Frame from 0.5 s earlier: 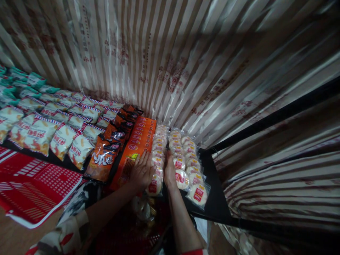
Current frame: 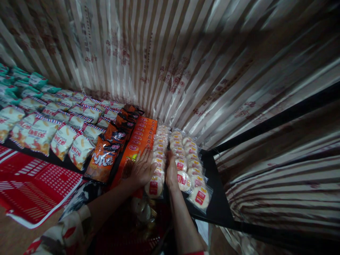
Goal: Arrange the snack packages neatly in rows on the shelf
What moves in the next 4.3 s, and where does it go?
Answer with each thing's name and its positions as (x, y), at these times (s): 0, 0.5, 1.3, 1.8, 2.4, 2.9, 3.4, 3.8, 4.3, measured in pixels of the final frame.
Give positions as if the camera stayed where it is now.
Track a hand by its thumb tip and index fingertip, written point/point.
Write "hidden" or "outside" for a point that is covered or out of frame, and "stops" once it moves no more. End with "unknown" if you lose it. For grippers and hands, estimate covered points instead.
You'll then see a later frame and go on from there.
left hand: (155, 164)/(153, 151) (149, 169)/(149, 159) (151, 169)/(150, 159) (151, 169)/(150, 159) (151, 170)/(150, 161) (152, 169)/(150, 161) stops
right hand: (174, 157)/(168, 149) (174, 157)/(170, 149) (168, 156)/(166, 148) (171, 160)/(169, 153) (175, 167)/(171, 158) (175, 169)/(171, 161) stops

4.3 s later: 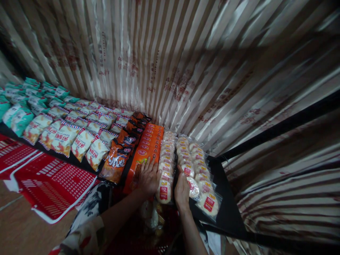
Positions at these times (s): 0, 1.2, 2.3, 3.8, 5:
left hand: (159, 171)/(158, 164) (170, 238)/(173, 215) (167, 212)/(169, 196) (145, 170)/(146, 161) (145, 170)/(146, 161)
right hand: (183, 174)/(178, 166) (187, 179)/(182, 171) (171, 188)/(173, 181) (143, 195)/(143, 181) (143, 185)/(147, 175)

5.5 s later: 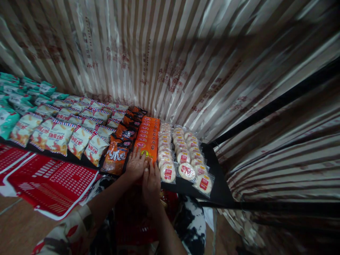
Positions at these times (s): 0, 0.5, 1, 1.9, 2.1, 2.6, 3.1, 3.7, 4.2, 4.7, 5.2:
right hand: (146, 170)/(149, 161) (147, 169)/(149, 160) (148, 169)/(150, 161) (144, 155)/(150, 147) (144, 154)/(148, 147) (146, 152)/(152, 146) (146, 153)/(152, 146) (145, 153)/(151, 146) (145, 153)/(152, 146) (145, 153)/(151, 146) (150, 153)/(152, 147)

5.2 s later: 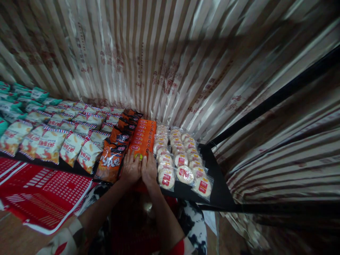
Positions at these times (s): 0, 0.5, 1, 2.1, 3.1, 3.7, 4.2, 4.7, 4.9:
row of flat orange snack packs: (143, 142) (143, 144) (143, 146) (140, 152) stops
left hand: (140, 162)/(140, 155) (141, 162)/(139, 154) (143, 162)/(139, 155) (165, 187)/(165, 174) (162, 182)/(160, 170) (163, 182)/(160, 170) (162, 181)/(159, 170) (156, 189)/(159, 181) (155, 189)/(159, 181)
right hand: (146, 157)/(148, 151) (151, 156)/(149, 151) (152, 155)/(152, 149) (171, 171)/(170, 163) (170, 159)/(171, 152) (169, 159)/(169, 153) (170, 163)/(170, 156) (165, 181)/(166, 172) (165, 179)/(168, 170)

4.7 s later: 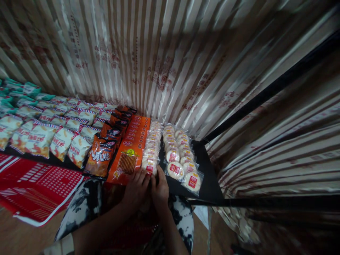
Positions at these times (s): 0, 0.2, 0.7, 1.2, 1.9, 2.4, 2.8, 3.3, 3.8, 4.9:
left hand: (146, 183)/(149, 176) (145, 184)/(149, 176) (145, 185)/(151, 176) (171, 184)/(174, 176) (178, 180)/(180, 171) (178, 176)/(178, 166) (176, 172)/(176, 160) (176, 175)/(179, 164) (193, 188)/(197, 177) (191, 186)/(192, 176)
right hand: (155, 176)/(157, 167) (155, 174)/(159, 165) (167, 168)/(168, 159) (183, 151)/(180, 145) (178, 153)/(176, 145) (180, 149)/(177, 145) (178, 147)/(176, 142) (186, 151)/(182, 145) (199, 154)/(196, 148) (186, 148)/(183, 143)

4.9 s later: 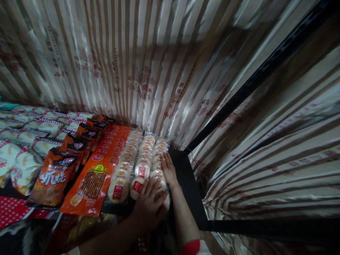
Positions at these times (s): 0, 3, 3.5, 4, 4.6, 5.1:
left hand: (165, 206)/(167, 192) (144, 132)/(145, 135) stops
right hand: (163, 159)/(162, 153) (153, 137)/(150, 137) (154, 137)/(152, 137) (154, 135)/(152, 136) (151, 142)/(149, 142) (152, 140)/(150, 141)

